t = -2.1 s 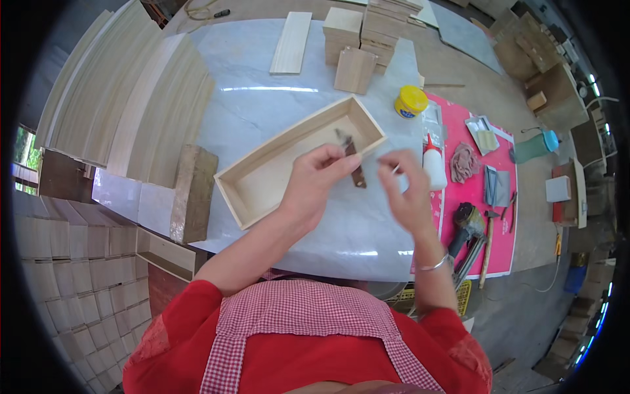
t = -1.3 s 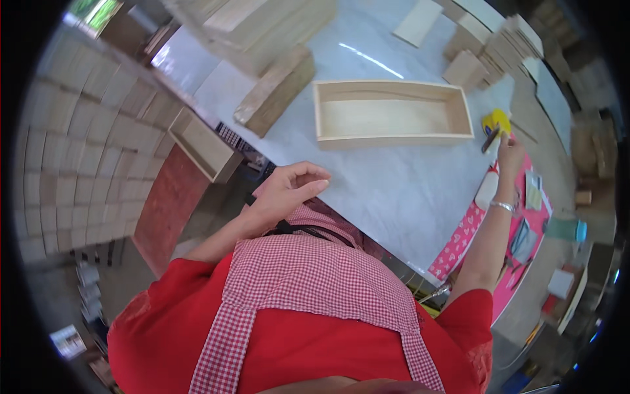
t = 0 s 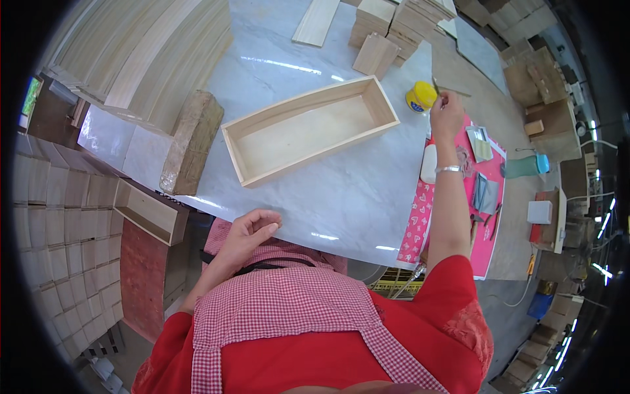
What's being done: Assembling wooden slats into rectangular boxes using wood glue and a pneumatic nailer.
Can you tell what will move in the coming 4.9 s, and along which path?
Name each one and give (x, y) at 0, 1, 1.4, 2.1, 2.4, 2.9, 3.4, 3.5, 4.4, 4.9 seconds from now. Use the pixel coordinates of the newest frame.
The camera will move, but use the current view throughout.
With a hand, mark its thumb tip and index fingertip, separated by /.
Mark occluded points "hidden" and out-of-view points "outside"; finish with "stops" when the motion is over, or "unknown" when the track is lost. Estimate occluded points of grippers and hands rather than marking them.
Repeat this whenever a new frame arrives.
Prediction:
open rectangular wooden box: (308, 130) (308, 147) (254, 154) (112, 259) (142, 229) (145, 205) (148, 202) (152, 202) (128, 232) (128, 232)
short wooden end piece: (378, 53) (378, 53) (378, 53) (378, 53) (378, 53) (378, 53) (378, 53) (378, 53) (378, 53) (396, 52)
left hand: (274, 229)/(279, 220) (310, 179)/(322, 173) (287, 189)/(294, 169) (110, 276)/(111, 270) (129, 245)/(132, 244) (131, 215)/(137, 223) (134, 211)/(139, 218) (139, 214)/(141, 218) (132, 219)/(123, 212) (151, 109)/(126, 87)
right hand: (437, 98)/(439, 96) (400, 149)/(396, 136) (370, 191)/(363, 181) (198, 256)/(181, 251) (222, 237)/(212, 228) (240, 220)/(233, 210) (246, 219)/(238, 208) (247, 221)/(242, 209) (358, 59)/(404, 65) (376, 62)/(416, 68)

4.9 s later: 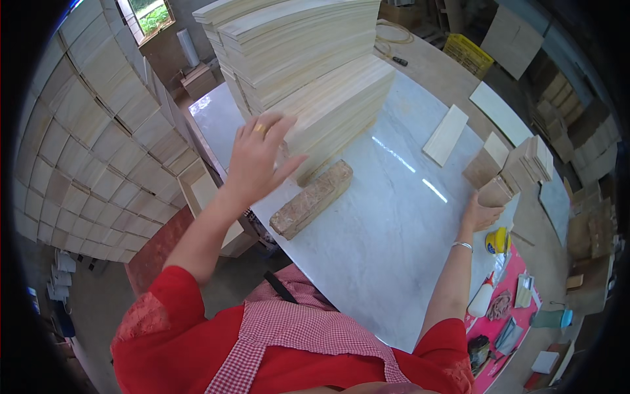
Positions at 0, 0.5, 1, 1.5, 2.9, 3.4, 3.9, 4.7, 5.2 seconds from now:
long wooden slat: (325, 95) (334, 87) (365, 182) (334, 223) (326, 224) (339, 243) (327, 233) outside outside
short wooden end piece: (495, 193) (500, 210) (462, 307) (426, 321) (419, 319) (413, 316) (421, 325) (424, 331) (422, 333)
left hand: (301, 153)/(290, 120) (300, 129)/(286, 105) (289, 142)/(299, 137) (327, 243)/(337, 223) (350, 278)/(381, 254) (364, 292)/(397, 263) (365, 279)/(387, 260) outside unknown
right hand: (474, 192)/(503, 208) (476, 202)/(513, 213) (442, 286)/(485, 293) (407, 310)/(451, 303) (391, 297)/(421, 307) (392, 300)/(405, 298) (399, 305)/(414, 303) (405, 312)/(415, 312) (405, 311)/(416, 310)

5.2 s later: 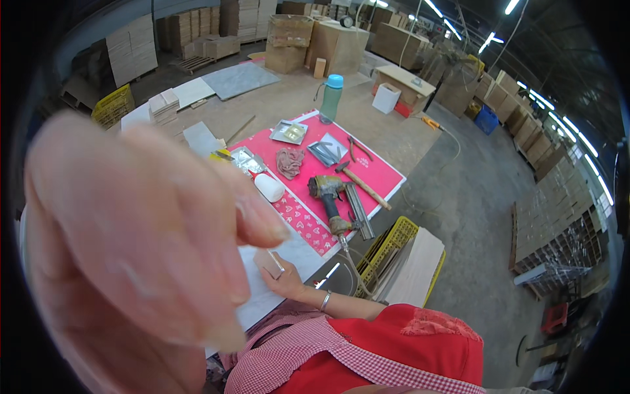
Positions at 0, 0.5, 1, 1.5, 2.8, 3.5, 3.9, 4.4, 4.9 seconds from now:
long wooden slat: (199, 310) (199, 310) (176, 333) (178, 320) (185, 304) (191, 298) (202, 294) (208, 289) (202, 285)
short wooden end piece: (270, 263) (261, 269) (266, 265) (247, 276) (231, 288) stops
left hand: outside/(153, 323) (223, 300)/(198, 272) (242, 305)/(211, 274) (236, 309)/(211, 276) (238, 308)/(208, 272) (238, 310)/(209, 273) (235, 311)/(208, 273) stops
right hand: (262, 270)/(264, 259) (257, 278)/(257, 261) (263, 275)/(262, 265) (247, 287)/(242, 271) (234, 301)/(227, 284) (233, 303)/(226, 282) (253, 327)/(239, 294) (253, 331)/(237, 300) (239, 303)/(225, 275)

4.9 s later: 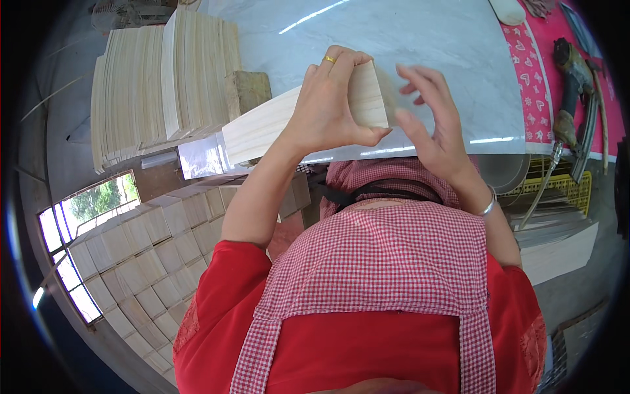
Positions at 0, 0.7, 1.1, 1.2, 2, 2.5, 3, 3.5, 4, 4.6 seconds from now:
long wooden slat: (300, 115) (300, 115) (299, 116) (298, 117) (301, 119) (303, 114) (302, 115) (306, 114) (306, 103) (310, 100)
pneumatic nail gun: (573, 87) (573, 87) (573, 87) (573, 87) (573, 87) (573, 87) (573, 87) (577, 78) (568, 64) (497, 107)
left hand: (378, 128)/(367, 62) (377, 130)/(367, 61) (376, 132)/(368, 65) (376, 132)/(368, 65) (384, 126)/(374, 62) (390, 119)/(376, 58) (388, 120)/(376, 60) (396, 116)/(382, 56) (402, 111)/(385, 50) (407, 105)/(388, 56)
right hand: (394, 123)/(396, 73) (412, 113)/(399, 85) (376, 68)/(383, 87) (375, 68)/(383, 87) (438, 118)/(435, 90) (396, 168)/(401, 114) (394, 171)/(400, 114) (562, 92)/(585, 88) (569, 94)/(575, 88) (521, 147)/(511, 96)

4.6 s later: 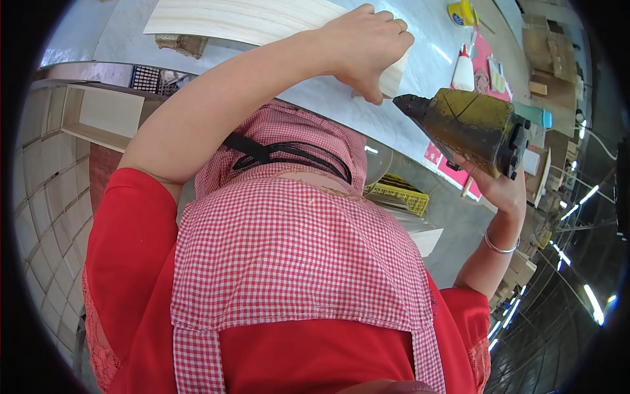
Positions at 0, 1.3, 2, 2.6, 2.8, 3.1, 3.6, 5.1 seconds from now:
long wooden slat: (279, 20) (276, 22) (275, 22) (303, 26) (445, 5) (361, 32) (320, 58) (335, 41)
short wooden end piece: hidden hidden hidden outside outside outside outside (425, 113)
pneumatic nail gun: (471, 136) (475, 85) (473, 75) (471, 152) (462, 147) (463, 144) (462, 151) (462, 151)
left hand: (372, 87)/(393, 47) (370, 96)/(378, 40) (366, 97)/(378, 39) (357, 37)/(337, 9) outside (328, 13)/(324, 13) (275, 69)/(279, 69) (381, 113)/(413, 69)
right hand: (458, 161)/(467, 133) (463, 105)/(475, 85) (462, 94)/(467, 76) (460, 167)/(476, 154) (450, 161)/(468, 152) (456, 143)/(471, 138) outside (388, 111)/(423, 96)

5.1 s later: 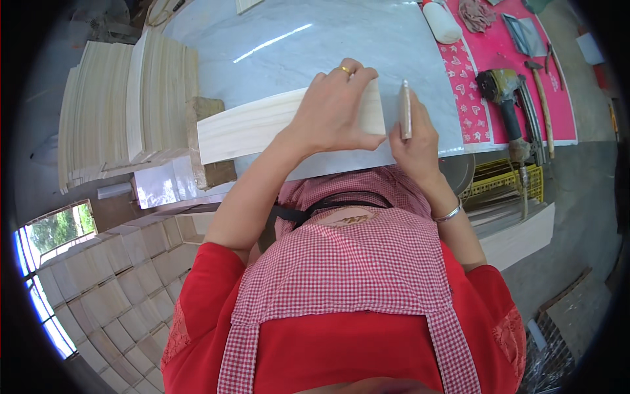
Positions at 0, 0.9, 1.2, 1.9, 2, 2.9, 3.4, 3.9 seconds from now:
long wooden slat: (287, 121) (289, 116) (289, 115) (290, 116) (288, 117) (291, 117) (289, 118) (286, 108)
short wooden end piece: (406, 110) (378, 110) (378, 110) (381, 109) (381, 106) (385, 103) hidden hidden
pneumatic nail gun: (507, 103) (507, 103) (507, 103) (507, 103) (507, 103) (507, 103) (505, 99) (518, 89)
left hand: (377, 138)/(371, 77) (369, 136)/(366, 74) (369, 137)/(366, 73) (370, 137)/(369, 74) (369, 137)/(367, 74) (369, 137)/(365, 73) (376, 133)/(370, 71) (385, 125)/(378, 65)
right hand: (397, 125)/(410, 88) (367, 129)/(380, 83) (367, 128)/(380, 84) (369, 132)/(382, 86) (373, 142)/(388, 94) (369, 166)/(387, 111) (504, 117)/(523, 100) (515, 114)/(524, 102)

